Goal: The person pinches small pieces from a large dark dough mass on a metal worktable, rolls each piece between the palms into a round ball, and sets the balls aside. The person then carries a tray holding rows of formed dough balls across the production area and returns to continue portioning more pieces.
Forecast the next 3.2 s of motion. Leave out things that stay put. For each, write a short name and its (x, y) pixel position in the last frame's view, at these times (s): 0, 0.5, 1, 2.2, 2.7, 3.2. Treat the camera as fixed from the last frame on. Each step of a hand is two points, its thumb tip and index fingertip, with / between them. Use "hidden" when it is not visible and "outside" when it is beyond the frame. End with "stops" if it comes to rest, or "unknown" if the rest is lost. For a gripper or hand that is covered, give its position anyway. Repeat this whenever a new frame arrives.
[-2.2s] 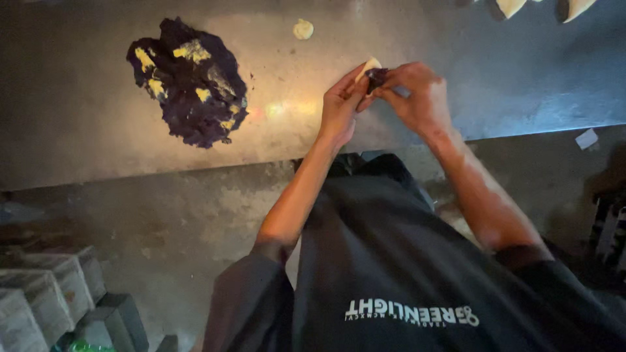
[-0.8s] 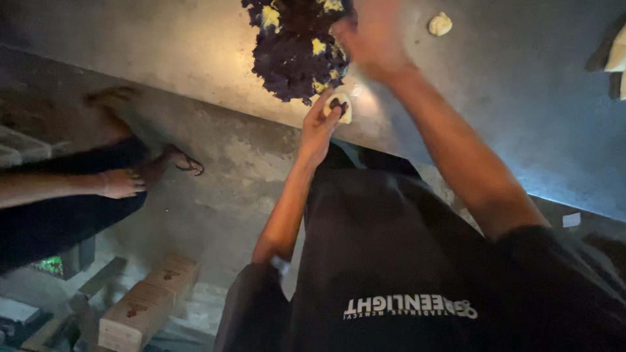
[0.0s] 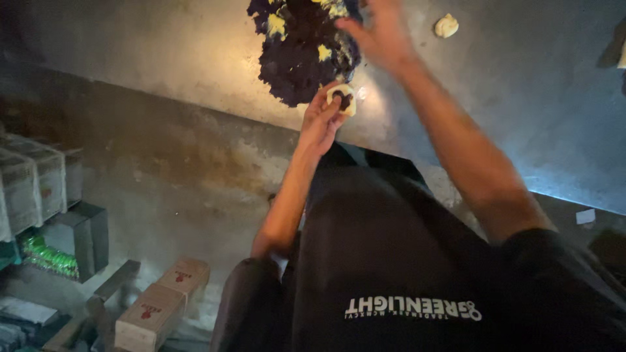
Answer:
pale dough piece: (341, 99) (463, 102) (471, 122) (532, 154) (519, 153) (509, 157)
pale dough piece: hidden hidden hidden outside (425, 124) (373, 125)
left hand: (336, 99)/(335, 84) (459, 104)/(467, 85) (470, 128)/(484, 99) outside (437, 124)/(431, 118) (380, 125)/(371, 120)
right hand: (337, 24)/outside (471, 113)/(478, 98) (479, 119)/(486, 103) (535, 153)/(539, 144) (518, 151)/(518, 146) (513, 155)/(516, 148)

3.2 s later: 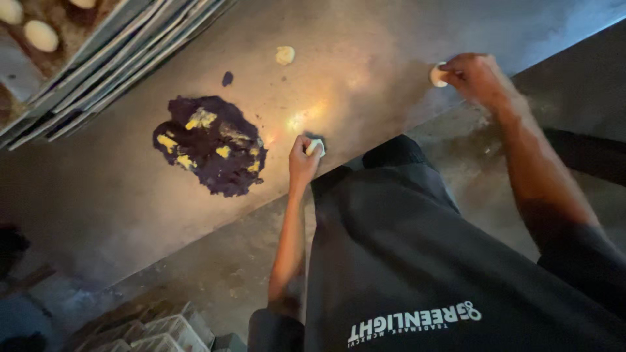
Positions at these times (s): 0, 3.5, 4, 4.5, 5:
pale dough piece: (315, 148) (254, 199) (237, 210) (243, 189) (318, 72)
small lump of dark filling: (227, 78) (205, 87) (241, 83) (281, 78) (324, 73)
left hand: (320, 143)/(310, 146) (231, 196)/(249, 192) (217, 198)/(233, 204) (221, 174)/(241, 182) (324, 82)/(317, 61)
right hand: (441, 71)/(438, 63) (206, 90)/(199, 90) unknown

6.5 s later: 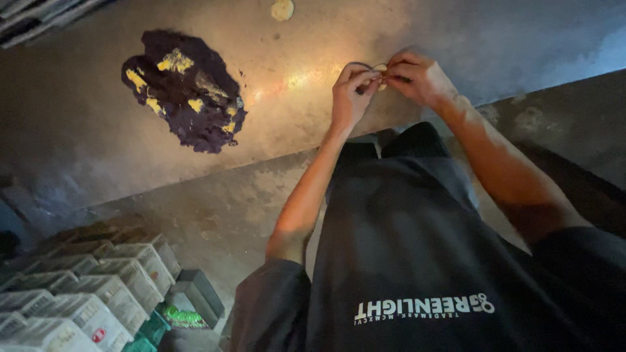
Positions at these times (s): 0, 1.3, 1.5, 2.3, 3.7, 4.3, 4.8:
pale dough piece: (379, 77) (375, 66) (375, 71) (371, 70) (460, 45) (457, 52) (448, 54)
pale dough piece: hidden hidden hidden hidden outside (281, 137) (276, 127)
left hand: (382, 76)/(381, 67) (375, 66)/(372, 49) (378, 82)/(378, 48) (375, 72)/(378, 52) outside (288, 127)/(277, 131) (281, 119)/(269, 123)
right hand: (387, 81)/(386, 74) (381, 73)/(379, 52) (380, 67)/(374, 54) (382, 72)/(377, 63) (457, 51)/(452, 44) (468, 57)/(449, 42) (454, 35)/(455, 31)

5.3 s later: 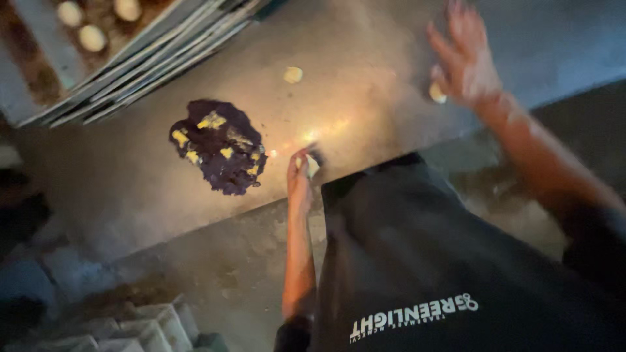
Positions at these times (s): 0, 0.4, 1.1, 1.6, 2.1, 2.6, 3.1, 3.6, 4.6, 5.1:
pale dough piece: (309, 165) (315, 176) (305, 147) (292, 142) (292, 142) (292, 142) hidden hidden hidden hidden
metal tray of dough balls: (106, 24) (106, 24) (121, 11) (133, 0) outside (314, 37) (495, 275) outside outside outside
left hand: (305, 156)/(306, 148) (311, 167)/(310, 161) (306, 143)/(306, 134) (268, 132)/(267, 120) (271, 108)/(271, 92) (278, 133)/(275, 133) (409, 214)/(410, 212) outside outside outside
right hand: (432, 70)/(432, 31) (427, 99)/(417, 75) unknown

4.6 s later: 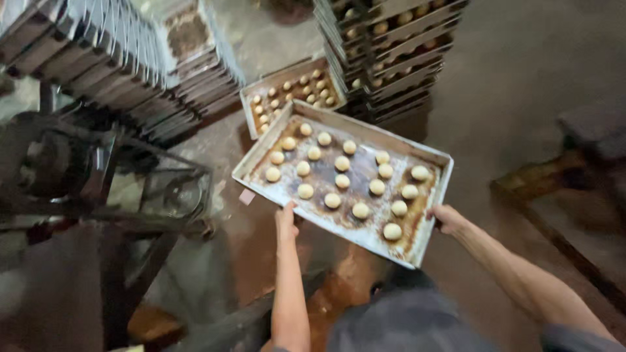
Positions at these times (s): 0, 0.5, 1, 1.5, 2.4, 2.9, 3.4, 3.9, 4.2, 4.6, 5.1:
metal tray of dough balls: (344, 179) (294, 160) (298, 112) (293, 107) (284, 99) (290, 105) (289, 109) (282, 105) (283, 119) (283, 119) hidden
left hand: (296, 197)/(299, 198) (254, 167)/(251, 167) (245, 83)/(249, 85) (244, 143)/(245, 144) (252, 104)/(256, 105) (232, 158)/(233, 160) (279, 194)/(279, 197) (381, 238)/(386, 243) (460, 254)/(463, 252) (470, 311)/(462, 310) outside
right hand: (419, 214)/(416, 208) (352, 143)/(349, 150) (297, 109)/(298, 110) (279, 114)/(280, 115) (281, 119)/(293, 125) (284, 113)/(291, 110) (311, 114)/(305, 116) (310, 155)/(308, 154) (344, 205)/(338, 205) (354, 226)/(348, 222) outside

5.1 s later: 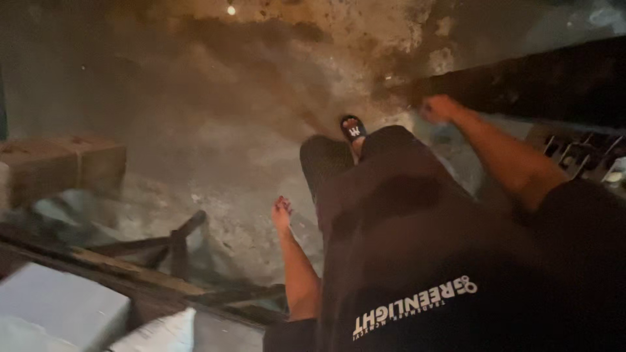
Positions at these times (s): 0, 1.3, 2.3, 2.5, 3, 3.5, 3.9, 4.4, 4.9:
left hand: (277, 189)/(280, 184) outside outside outside outside outside outside outside outside
right hand: (408, 114)/(413, 109) outside outside outside outside outside outside outside outside

